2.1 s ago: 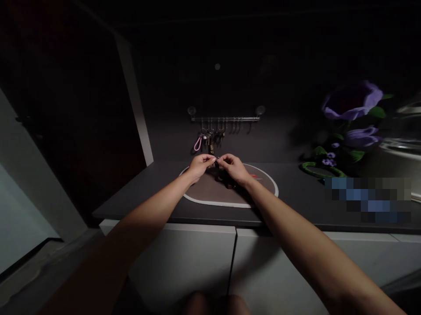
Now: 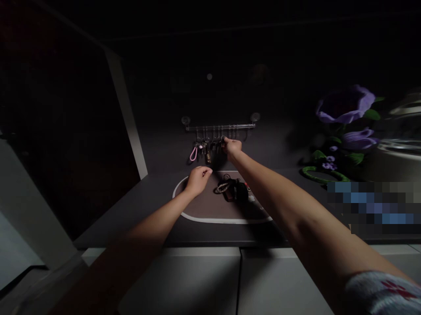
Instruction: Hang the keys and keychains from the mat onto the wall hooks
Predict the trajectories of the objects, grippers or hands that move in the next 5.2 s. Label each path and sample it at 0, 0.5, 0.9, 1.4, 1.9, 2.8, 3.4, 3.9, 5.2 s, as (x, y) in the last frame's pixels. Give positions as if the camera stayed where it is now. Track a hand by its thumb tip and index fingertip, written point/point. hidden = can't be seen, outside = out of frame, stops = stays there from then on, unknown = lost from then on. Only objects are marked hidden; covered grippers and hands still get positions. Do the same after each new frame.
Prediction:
black key bunch with strap: (229, 192) (229, 192) (229, 192) (229, 192) (229, 192) (227, 189) (223, 180) (217, 168) (225, 170)
left hand: (210, 171)/(213, 172) (211, 172)/(213, 173) (214, 174)/(216, 175) (219, 175)/(220, 175) (224, 174)/(226, 175) (221, 170)/(222, 174) (217, 161)/(218, 165) (212, 153)/(212, 157) (223, 158)/(224, 158)
right hand: (222, 136)/(222, 140) (224, 139)/(225, 141) (226, 142)/(227, 143) (234, 154)/(234, 153) (237, 167)/(235, 165) (233, 170)/(230, 168) (228, 170)/(226, 167) (226, 167)/(226, 166) (231, 160)/(229, 163)

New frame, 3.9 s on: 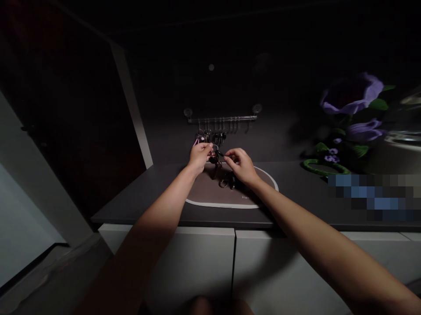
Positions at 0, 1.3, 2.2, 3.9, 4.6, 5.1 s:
black key bunch with strap: (216, 157) (224, 159) (223, 159) hidden (230, 142) (230, 142)
left hand: (213, 144)/(213, 147) (223, 148)/(224, 148) (222, 146)/(222, 148) (217, 154)/(218, 155) (225, 169)/(230, 168) (227, 171)/(229, 173)

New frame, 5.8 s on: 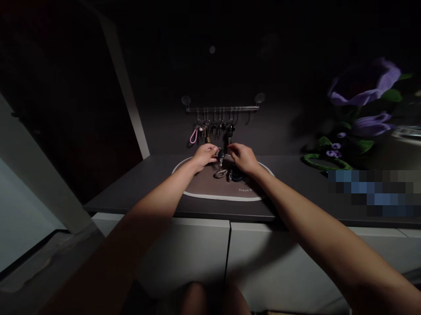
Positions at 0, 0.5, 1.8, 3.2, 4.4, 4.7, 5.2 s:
black and silver car key: (220, 158) (220, 152) (219, 159) (225, 157) (238, 128) stops
right hand: (231, 151)/(225, 148) (221, 158)/(221, 145) (222, 158)/(220, 157) (226, 147)/(227, 148) (238, 116)/(238, 117) (238, 119)/(238, 120) (238, 123)/(239, 125)

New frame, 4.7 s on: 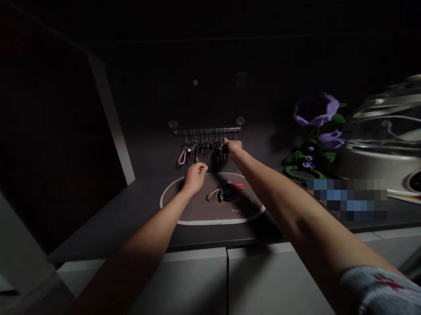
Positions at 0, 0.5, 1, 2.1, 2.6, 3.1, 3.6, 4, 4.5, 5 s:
green-buttoned fob with braided loop: (226, 192) (226, 192) (226, 192) (225, 192) (225, 191) (225, 191) (223, 189) (223, 187) (221, 183) (223, 175)
left hand: (206, 167)/(208, 168) (207, 169)/(209, 170) (213, 174)/(215, 174) (219, 184)/(227, 185) (218, 178)/(221, 178) (218, 176)/(220, 174) (217, 171)/(217, 168) (216, 165)/(215, 162) (215, 162)/(215, 158) (216, 161)/(220, 161)

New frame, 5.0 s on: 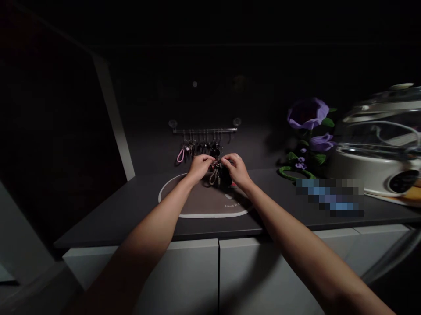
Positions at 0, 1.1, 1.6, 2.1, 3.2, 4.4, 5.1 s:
green-buttoned fob with braided loop: (218, 173) (221, 170) (229, 159) (229, 147) (224, 152) stops
left hand: (212, 160)/(216, 160) (216, 156)/(216, 157) (213, 156)/(213, 158) (212, 158)/(212, 160) (212, 160)/(213, 162) (226, 183)/(233, 181) (224, 181)/(226, 182)
right hand: (223, 159)/(222, 161) (221, 157)/(221, 158) (228, 142)/(229, 148) (227, 134)/(227, 138) (226, 140)/(227, 144) (234, 182)/(231, 181) (234, 181)/(228, 178)

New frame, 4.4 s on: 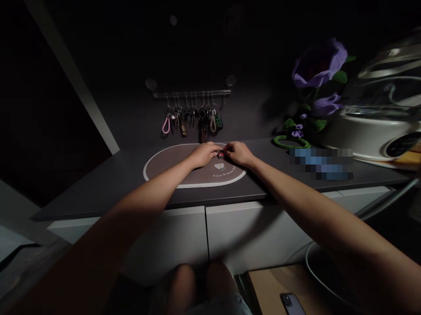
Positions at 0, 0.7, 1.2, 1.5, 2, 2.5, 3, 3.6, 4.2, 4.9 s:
red tag keychain: (222, 154) (218, 152) (214, 150) (216, 145) (216, 147) (220, 143) (233, 116) (229, 109) (230, 115) (226, 107)
left hand: (217, 154)/(225, 151) (215, 151)/(217, 152) (216, 143)/(216, 144) (218, 139)/(215, 140) (220, 140)/(216, 140) (218, 137)/(215, 138) (215, 139)/(212, 142) (215, 140)/(211, 144) (215, 140)/(211, 143) (204, 137)/(194, 106)
right hand: (226, 152)/(223, 151) (226, 151)/(220, 148) (222, 146)/(217, 144) (218, 143)/(217, 142) (220, 141)/(221, 141) (225, 134)/(226, 136) (233, 108)/(234, 110) (229, 102)/(230, 101) (229, 107)/(231, 109) (225, 121)/(229, 113)

